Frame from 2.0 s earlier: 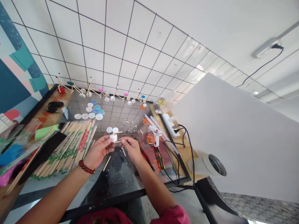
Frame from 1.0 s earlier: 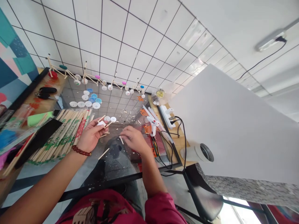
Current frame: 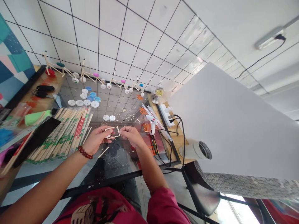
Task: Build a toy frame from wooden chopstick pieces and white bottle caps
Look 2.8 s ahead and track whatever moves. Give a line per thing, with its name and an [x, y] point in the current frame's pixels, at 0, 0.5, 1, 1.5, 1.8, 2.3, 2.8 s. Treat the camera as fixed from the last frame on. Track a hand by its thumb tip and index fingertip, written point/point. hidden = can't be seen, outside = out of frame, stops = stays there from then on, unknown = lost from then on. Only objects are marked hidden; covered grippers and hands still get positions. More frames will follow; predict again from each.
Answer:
white bottle cap with attached chopstick pieces: [109, 133] [103, 129] [101, 131] [102, 134] [104, 135] [105, 134] [107, 134]
red-handled pliers: hidden hidden [138, 145] [135, 141] [123, 139] [122, 143] [121, 144]
short chopstick piece: [118, 131] [119, 132] [118, 137] [118, 137] hidden hidden hidden
left hand: [116, 130]/[114, 129] [112, 129]/[109, 125] [108, 128]/[102, 127] [109, 129]/[104, 127] [112, 131]/[106, 129] [113, 134]/[106, 130] [114, 134]/[107, 131]
right hand: [118, 132]/[120, 134] [119, 133]/[120, 136] [136, 149]/[141, 146] [136, 148]/[137, 148] [125, 152]/[127, 148] [120, 153]/[125, 152] [119, 154]/[124, 153]

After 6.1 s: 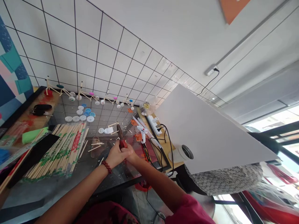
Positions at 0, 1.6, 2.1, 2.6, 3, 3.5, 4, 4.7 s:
white bottle cap with attached chopstick pieces: [109, 130] [107, 135] [104, 137] [103, 136] [105, 138] [109, 139] [112, 144] [112, 144]
red-handled pliers: [121, 138] [118, 138] [117, 144] [120, 146] [119, 152] [124, 161] stops
left hand: [131, 151]/[126, 145] [107, 130]/[105, 130] [111, 138]/[108, 132] [107, 134]/[105, 131] [115, 140]/[110, 136] [119, 144]/[115, 138] [124, 149]/[119, 142] [126, 150]/[119, 144]
right hand: [121, 151]/[120, 150] [115, 153]/[116, 147] [117, 158]/[117, 138] [121, 161]/[119, 144] [121, 165]/[118, 150] [124, 145]/[119, 140] [124, 146]/[121, 147] [123, 142]/[125, 150]

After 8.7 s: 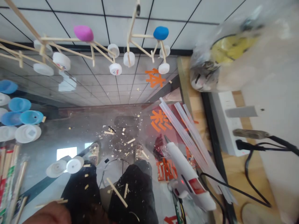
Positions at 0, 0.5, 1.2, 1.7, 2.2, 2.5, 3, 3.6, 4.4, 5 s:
longer chopstick piece: [117, 192] [117, 192] [117, 192] [87, 186] [78, 194] [82, 203] outside [110, 185] [112, 194] [112, 194]

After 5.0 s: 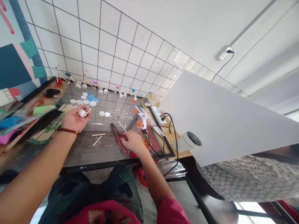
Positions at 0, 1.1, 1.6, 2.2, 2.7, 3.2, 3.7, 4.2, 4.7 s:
white bottle cap with attached chopstick pieces: [82, 113] [97, 121] [100, 124] [102, 125] [101, 127] [101, 128] [101, 126] [100, 126] [100, 124]
longer chopstick piece: [122, 126] hidden [111, 123] [110, 123] [109, 124] [109, 125] [108, 123] [108, 123] [107, 120]
left hand: [82, 107]/[83, 104] [100, 116]/[100, 113] [105, 120]/[105, 118] [107, 121]/[108, 120] [110, 121]/[108, 121] [111, 122]/[108, 122] [110, 121]/[107, 121] [110, 121]/[107, 120] [107, 117]/[104, 118]
right hand: [123, 138]/[123, 138] [115, 129]/[117, 129] [109, 122]/[112, 123] [109, 126]/[110, 123] [108, 127]/[110, 123] [107, 128]/[109, 124] [106, 127]/[108, 125] [106, 128]/[107, 126] [105, 124]/[107, 123]

